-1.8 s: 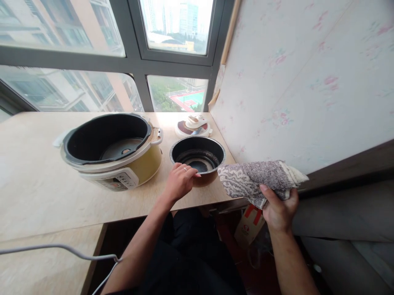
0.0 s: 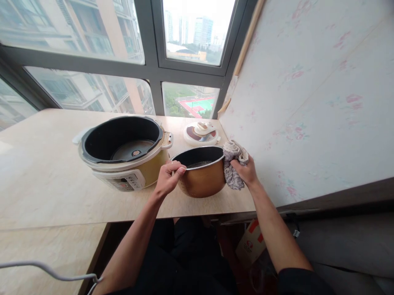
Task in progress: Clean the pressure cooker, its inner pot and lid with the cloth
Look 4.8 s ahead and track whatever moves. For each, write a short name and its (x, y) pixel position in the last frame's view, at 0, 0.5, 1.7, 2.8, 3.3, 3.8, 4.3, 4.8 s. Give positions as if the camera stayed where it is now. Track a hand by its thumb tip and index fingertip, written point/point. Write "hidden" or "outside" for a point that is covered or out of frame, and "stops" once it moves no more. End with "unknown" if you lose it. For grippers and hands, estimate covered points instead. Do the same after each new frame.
gold inner pot with black lining: (199, 171) (199, 174) (198, 181) (198, 170) (198, 183) (198, 184) (202, 188) (196, 179)
gray patterned cloth: (234, 164) (233, 173) (232, 186) (222, 190) (228, 186) (232, 170) (240, 181) (234, 195)
left hand: (186, 166)/(186, 175) (180, 168)/(179, 176) (187, 173)/(192, 176) (202, 177)/(204, 182) (197, 170)/(189, 192) (181, 174)/(175, 196) (174, 171)/(174, 189) (216, 179)/(208, 193)
right hand: (231, 161)/(230, 148) (226, 173)/(222, 158) (225, 185)/(222, 156) (219, 186)/(220, 164) (226, 180)/(229, 167) (227, 164)/(222, 149) (226, 175)/(225, 161) (220, 182)/(220, 171)

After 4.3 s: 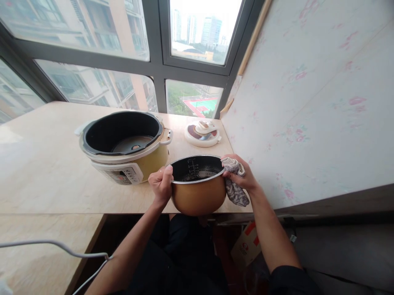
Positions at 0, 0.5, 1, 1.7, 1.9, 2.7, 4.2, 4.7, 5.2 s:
gold inner pot with black lining: (197, 185) (191, 175) (195, 185) (195, 185) (190, 182) (187, 179) (181, 136) (71, 62) (76, 89)
gray patterned cloth: (235, 180) (228, 193) (228, 186) (233, 179) (229, 186) (223, 185) hidden (226, 180) (226, 180)
left hand: (170, 167)/(170, 185) (210, 177)/(202, 190) (192, 162)/(183, 183) (166, 167)/(166, 185) (180, 177)/(176, 191) (178, 165)/(169, 189) unknown
right hand: (222, 173)/(222, 159) (215, 180)/(216, 169) (220, 173)/(222, 156) (222, 168)/(220, 160) (216, 176)/(217, 165) (213, 173)/(214, 159) unknown

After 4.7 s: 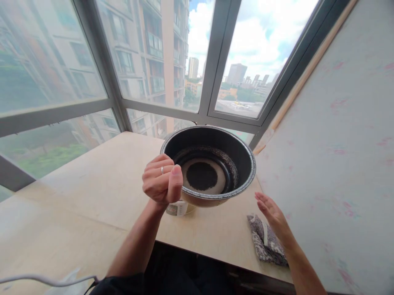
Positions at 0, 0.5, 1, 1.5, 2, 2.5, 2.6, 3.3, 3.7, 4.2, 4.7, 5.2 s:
gold inner pot with black lining: (208, 166) (182, 157) (183, 160) (183, 169) (182, 172) stops
white and maroon cooker lid: (236, 172) (236, 172) (236, 172) (236, 172) (236, 172) (236, 172) (236, 172) (236, 172) (236, 172) (232, 171) (231, 180) (231, 199)
left hand: (180, 168)/(173, 187) (168, 160)/(158, 176) (173, 166)/(164, 179) (180, 185)/(171, 184) (180, 190)/(172, 190) (181, 192)/(173, 192) (181, 191)/(174, 191) (225, 218)/(227, 220) (221, 216)/(221, 220) (219, 213)/(219, 218) stops
right hand: (258, 201)/(255, 193) (212, 156)/(213, 144) (206, 163)/(211, 148) (203, 169)/(207, 155) (204, 172)/(202, 160) (204, 174)/(203, 162) (202, 173)/(203, 162) (243, 200)/(240, 198) (244, 178)/(242, 175) (231, 165)/(235, 162) (230, 176)/(232, 170) (229, 196)/(230, 187)

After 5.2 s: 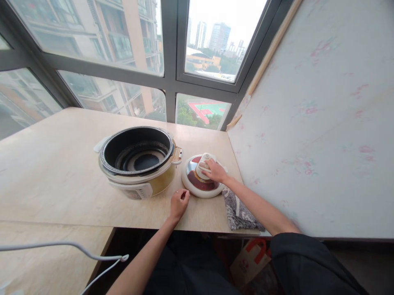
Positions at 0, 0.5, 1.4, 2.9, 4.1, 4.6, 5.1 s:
gray patterned cloth: (239, 212) (239, 212) (236, 217) (190, 184) (208, 195) (209, 197) (220, 177)
white and maroon cooker lid: (203, 175) (201, 184) (204, 186) stops
left hand: (188, 192)/(188, 195) (183, 190)/(184, 193) (193, 204)/(192, 205) (194, 173)/(193, 162) (211, 202)/(213, 188) (228, 194)/(228, 192) (230, 180)/(231, 174)
right hand: (202, 172)/(204, 163) (200, 182)/(202, 168) (236, 212)/(238, 201) (199, 178)/(202, 172) (203, 172)/(204, 173) (200, 173)/(200, 171) (196, 183)/(199, 172)

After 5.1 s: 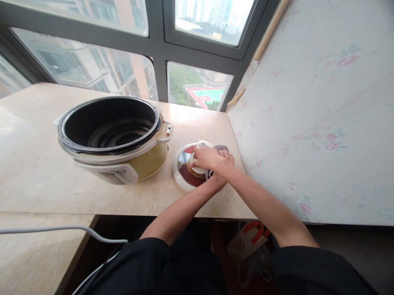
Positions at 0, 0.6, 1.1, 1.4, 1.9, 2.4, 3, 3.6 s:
gray patterned cloth: (218, 159) (197, 177) (184, 164) (178, 160) (203, 145) (207, 145) (194, 151) (184, 177)
left hand: (229, 163)/(231, 156) (196, 184)/(204, 173) (179, 170)/(181, 158) (177, 167)/(178, 154) (200, 150)/(205, 134) (210, 141)/(212, 138) (197, 137)/(197, 137) (177, 171)/(177, 160)
right hand: (190, 166)/(194, 154) (185, 163)/(192, 154) (192, 154)/(194, 157) (194, 158)/(194, 152) (199, 162)/(196, 158) (200, 162)/(196, 157) (196, 164)/(196, 155) (193, 168)/(198, 153)

